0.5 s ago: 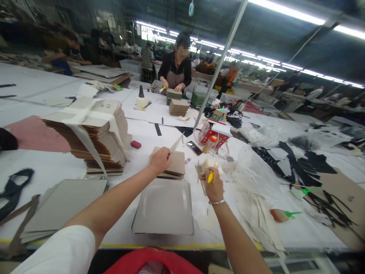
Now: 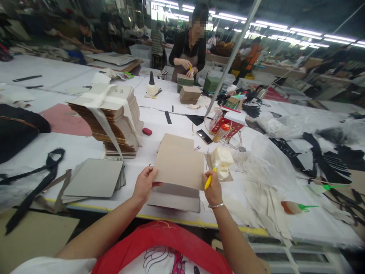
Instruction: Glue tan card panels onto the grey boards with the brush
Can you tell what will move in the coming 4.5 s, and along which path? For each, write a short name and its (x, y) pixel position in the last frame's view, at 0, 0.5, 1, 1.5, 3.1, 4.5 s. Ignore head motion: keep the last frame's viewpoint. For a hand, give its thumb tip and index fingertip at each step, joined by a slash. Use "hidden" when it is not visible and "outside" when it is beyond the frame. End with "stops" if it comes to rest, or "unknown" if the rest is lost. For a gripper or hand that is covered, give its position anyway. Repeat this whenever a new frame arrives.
yellow-handled glue brush: (210, 179) (202, 189) (200, 189) (200, 188) hidden (199, 172)
tan card panel: (179, 166) (173, 182) (174, 181) (175, 180) (176, 185) (176, 185)
left hand: (158, 171)/(159, 170) (153, 183)/(149, 191) (154, 182)/(148, 190) (157, 182)/(150, 190) (164, 191)/(165, 183) (161, 166)/(158, 170)
right hand: (204, 175)/(206, 175) (196, 188)/(197, 187) stops

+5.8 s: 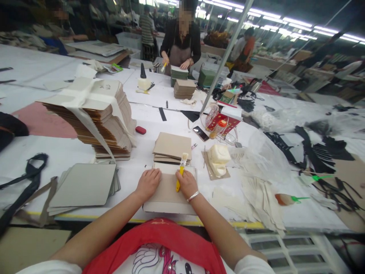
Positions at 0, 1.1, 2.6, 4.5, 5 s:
yellow-handled glue brush: (181, 172) (196, 179) (242, 178) (188, 132) hidden
grey board: (84, 185) (84, 185) (174, 189) stops
left hand: (160, 179)/(163, 173) (167, 186)/(168, 176) (181, 222)/(188, 204) (175, 151)/(177, 151) (176, 157)/(176, 152)
right hand: (178, 177)/(175, 174) (193, 184)/(189, 177) (242, 174)/(236, 179) (182, 131)/(182, 134) unknown

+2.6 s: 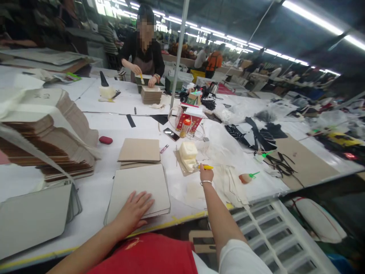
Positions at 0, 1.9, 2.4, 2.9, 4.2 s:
yellow-handled glue brush: (204, 167) (151, 133) hidden hidden (169, 183)
tan card panel: (140, 150) (140, 150) (140, 148) (129, 133) (143, 187)
grey board: (139, 192) (139, 212) stops
left hand: (147, 223)/(154, 202) (140, 154)/(142, 153) (141, 159)/(141, 154) (124, 143)/(121, 137) (112, 196)/(105, 206)
right hand: (203, 163)/(200, 168) (144, 133)/(146, 136) unknown

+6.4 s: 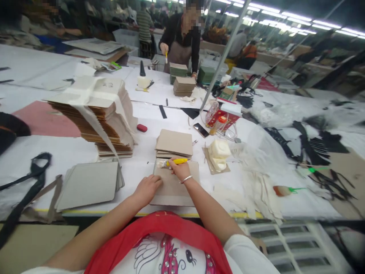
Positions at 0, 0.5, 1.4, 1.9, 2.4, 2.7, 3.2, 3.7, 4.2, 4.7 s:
yellow-handled glue brush: (174, 162) (232, 193) (236, 190) (223, 172) (216, 165) (206, 165) (208, 170) (203, 166) (200, 165) (198, 166)
cream fabric strip: hidden (235, 188) (229, 193) (197, 178) (186, 163) (176, 159) (182, 154) (177, 156) stops
left hand: (158, 186)/(163, 184) (160, 186)/(163, 183) (176, 185)/(178, 172) (179, 184)/(179, 183) (178, 183)/(177, 182) (162, 164)/(161, 167) (173, 171)/(175, 166) (162, 163)/(159, 167) stops
right hand: (171, 160)/(170, 161) (229, 190)/(228, 189) (226, 187)/(231, 183) (212, 169)/(218, 167) (205, 161)/(211, 159) (196, 165)/(201, 163) (197, 169)/(199, 165) (195, 165)/(198, 163) stops

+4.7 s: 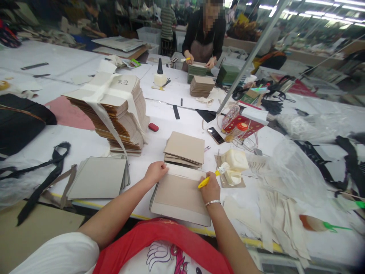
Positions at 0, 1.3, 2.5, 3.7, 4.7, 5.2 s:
yellow-handled glue brush: (208, 179) (190, 166) (232, 204) (232, 161) (213, 143) (235, 166)
grey board: (99, 177) (99, 177) (97, 181) (184, 198) (179, 213) (179, 213)
cream fabric strip: (184, 172) (179, 183) (179, 183) hidden hidden hidden
left hand: (167, 168)/(164, 171) (162, 178)/(161, 175) (105, 200)/(107, 194) (196, 190)/(197, 182) (189, 158)/(191, 152) (189, 160)/(189, 154)
right hand: (203, 177)/(206, 174) (188, 172)/(185, 166) (232, 209)/(231, 199) (235, 157)/(225, 157) (207, 143)/(208, 143) (230, 163)/(227, 159)

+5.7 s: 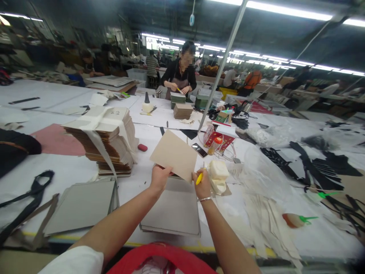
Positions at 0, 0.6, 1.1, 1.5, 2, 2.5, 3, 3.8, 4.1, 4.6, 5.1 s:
yellow-handled glue brush: (200, 176) (204, 208) (202, 210) (201, 209) (202, 209) (200, 207) (202, 203) (211, 192) (235, 223) (222, 219) (213, 205)
tan card panel: (174, 155) (172, 197) (171, 198) (171, 197) (172, 197) (172, 197) (170, 197) (174, 199) stops
cream fabric strip: hidden hidden hidden hidden hidden hidden hidden hidden (222, 214) (210, 214) (205, 205)
left hand: (174, 165)/(171, 159) (149, 200)/(144, 210) (149, 199)/(142, 209) (151, 198)/(142, 208) (153, 199)/(143, 209) (152, 198)/(144, 208) (151, 200)/(144, 198) (157, 208)/(159, 200) (157, 213)/(158, 203) (160, 215)/(165, 209) (166, 210)/(169, 196)
right hand: (194, 174)/(197, 173) (196, 207)/(199, 207) (194, 208)/(198, 207) (194, 207)/(197, 206) (196, 207)/(198, 206) (194, 206)/(196, 204) (195, 203)/(200, 200) (207, 188)/(205, 189) (230, 217)/(229, 216) (216, 220)/(219, 216) (209, 203)/(208, 202)

